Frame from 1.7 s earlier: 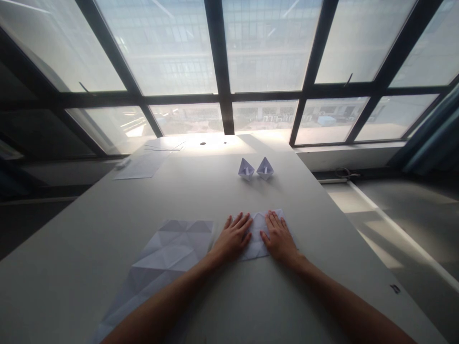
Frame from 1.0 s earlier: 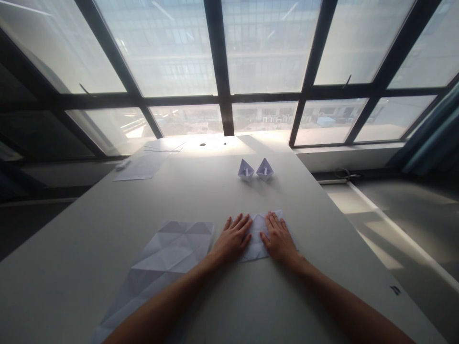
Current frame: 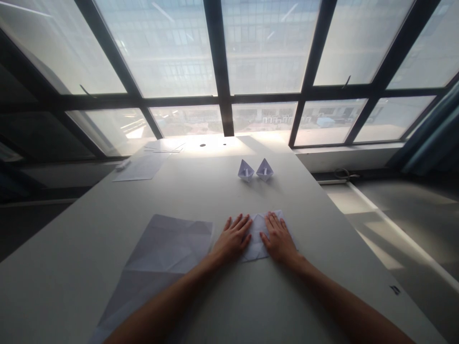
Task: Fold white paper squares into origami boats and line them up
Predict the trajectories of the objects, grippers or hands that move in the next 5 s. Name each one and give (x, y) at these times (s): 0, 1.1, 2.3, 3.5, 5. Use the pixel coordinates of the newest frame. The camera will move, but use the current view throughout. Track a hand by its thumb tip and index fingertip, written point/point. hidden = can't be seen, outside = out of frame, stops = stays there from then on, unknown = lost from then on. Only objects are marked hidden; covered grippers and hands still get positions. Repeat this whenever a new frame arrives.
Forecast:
folded white paper: (258, 236) (262, 235) (262, 223) (259, 218) (257, 218)
left hand: (250, 236)/(254, 220) (246, 233)/(254, 222) (247, 232)/(253, 224) (253, 241)/(259, 234) (246, 226)/(248, 225)

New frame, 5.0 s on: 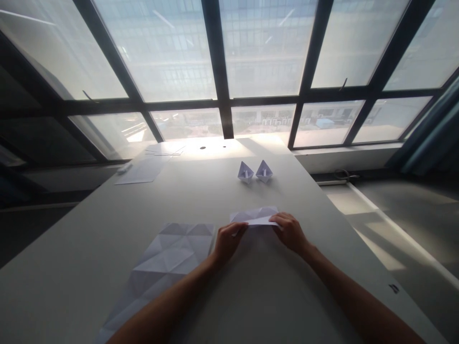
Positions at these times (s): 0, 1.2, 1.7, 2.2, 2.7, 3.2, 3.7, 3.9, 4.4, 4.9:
folded white paper: (257, 219) (260, 238) (259, 240) (260, 240) (261, 239) (260, 239) stops
left hand: (246, 227)/(248, 226) (258, 247)/(260, 226) unknown
right hand: (272, 226)/(268, 223) (275, 224)/(278, 203) (259, 235)/(256, 219) (263, 229)/(264, 214) (270, 225)/(271, 213) (273, 222)/(271, 207) (263, 235)/(257, 234) (262, 236)/(256, 224) (262, 236)/(259, 220) (267, 227)/(265, 213)

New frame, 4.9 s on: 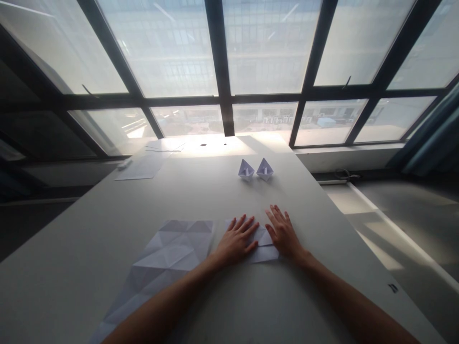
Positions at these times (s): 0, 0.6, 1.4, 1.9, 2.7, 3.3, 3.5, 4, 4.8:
folded white paper: (260, 241) (261, 241) (258, 239) (255, 240) (251, 236) (259, 236) (260, 238) (263, 238) (265, 241)
left hand: (258, 244)/(260, 224) (257, 244)/(260, 224) (258, 243)/(260, 222) (254, 238)/(254, 219) (245, 226)/(237, 208) (259, 244)/(264, 227) (259, 249)/(262, 227) (262, 262)/(267, 233) (262, 251)/(272, 244)
right hand: (267, 225)/(265, 211) (268, 238)/(266, 216) (260, 240)/(253, 219) (257, 239)/(253, 220) unknown

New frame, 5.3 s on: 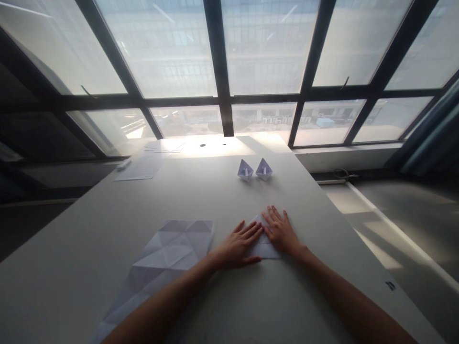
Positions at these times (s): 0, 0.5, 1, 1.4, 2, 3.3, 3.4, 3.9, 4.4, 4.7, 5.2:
folded white paper: (263, 240) (260, 236) (256, 227) (256, 229) (254, 225) (256, 227) (256, 227) (256, 220) (258, 223) (255, 217) (255, 216)
left hand: (260, 262)/(265, 230) (262, 258)/(265, 227) (256, 238)/(260, 232) (242, 226)/(248, 216) (258, 241)/(261, 221) (247, 230)/(252, 219) (245, 229)/(251, 218) (243, 224)/(245, 207) (245, 226)/(250, 226) (243, 222)/(243, 213) (258, 242)/(263, 224)
right hand: (265, 227)/(261, 213) (265, 231)/(258, 229) (260, 238)/(257, 231) (269, 223)/(266, 220) (256, 236)/(255, 219) (266, 228)/(264, 215) (265, 229)/(262, 216) (268, 223)/(264, 213) (271, 222)/(267, 225) (270, 221)/(266, 216) (266, 227)/(258, 217)

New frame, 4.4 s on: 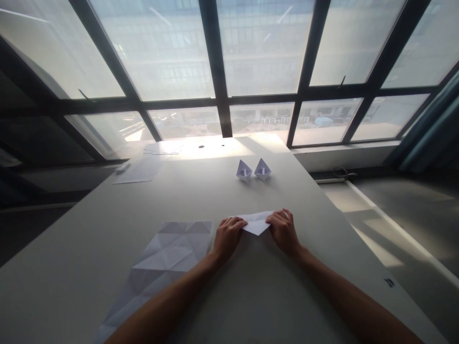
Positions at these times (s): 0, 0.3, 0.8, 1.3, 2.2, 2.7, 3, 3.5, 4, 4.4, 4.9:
folded white paper: (257, 223) (254, 218) (254, 216) (254, 218) (256, 219) (257, 217) (257, 220) (258, 220) (260, 214) stops
left hand: (244, 227)/(248, 226) (242, 222)/(242, 213) (257, 241)/(262, 224) (255, 239)/(250, 218) (246, 229)/(245, 217) (243, 228)/(245, 219) (244, 227)/(245, 226) (242, 220)/(239, 222) (242, 221)/(238, 212) (245, 222)/(243, 221) (243, 220)/(244, 223)
right hand: (269, 221)/(266, 225) (269, 220)/(265, 216) (265, 227)/(256, 217) (259, 233)/(262, 216) (265, 225)/(266, 210) (269, 225)/(266, 207) (267, 223)/(267, 220) (269, 218)/(271, 222) (273, 216)/(273, 218) stops

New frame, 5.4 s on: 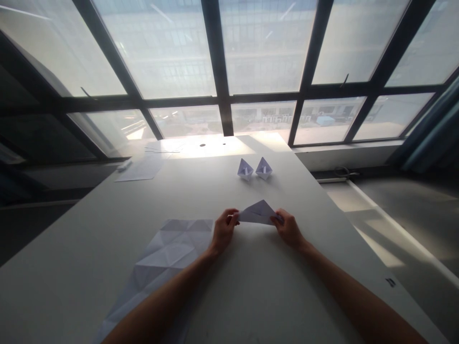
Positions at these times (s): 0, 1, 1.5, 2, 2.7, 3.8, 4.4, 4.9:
left hand: (239, 214)/(238, 211) (241, 216)/(244, 215) (239, 215)/(242, 214) (238, 214)/(241, 213) (237, 212)/(239, 212) (238, 213)/(240, 213) (242, 216)/(244, 217) (246, 221)/(244, 207)
right hand: (272, 217)/(273, 220) (284, 206)/(279, 204) (281, 210)/(277, 207) (279, 213)/(278, 212) (272, 219)/(270, 218) (278, 211)/(278, 210) (279, 210)/(278, 211) (281, 208)/(283, 205)

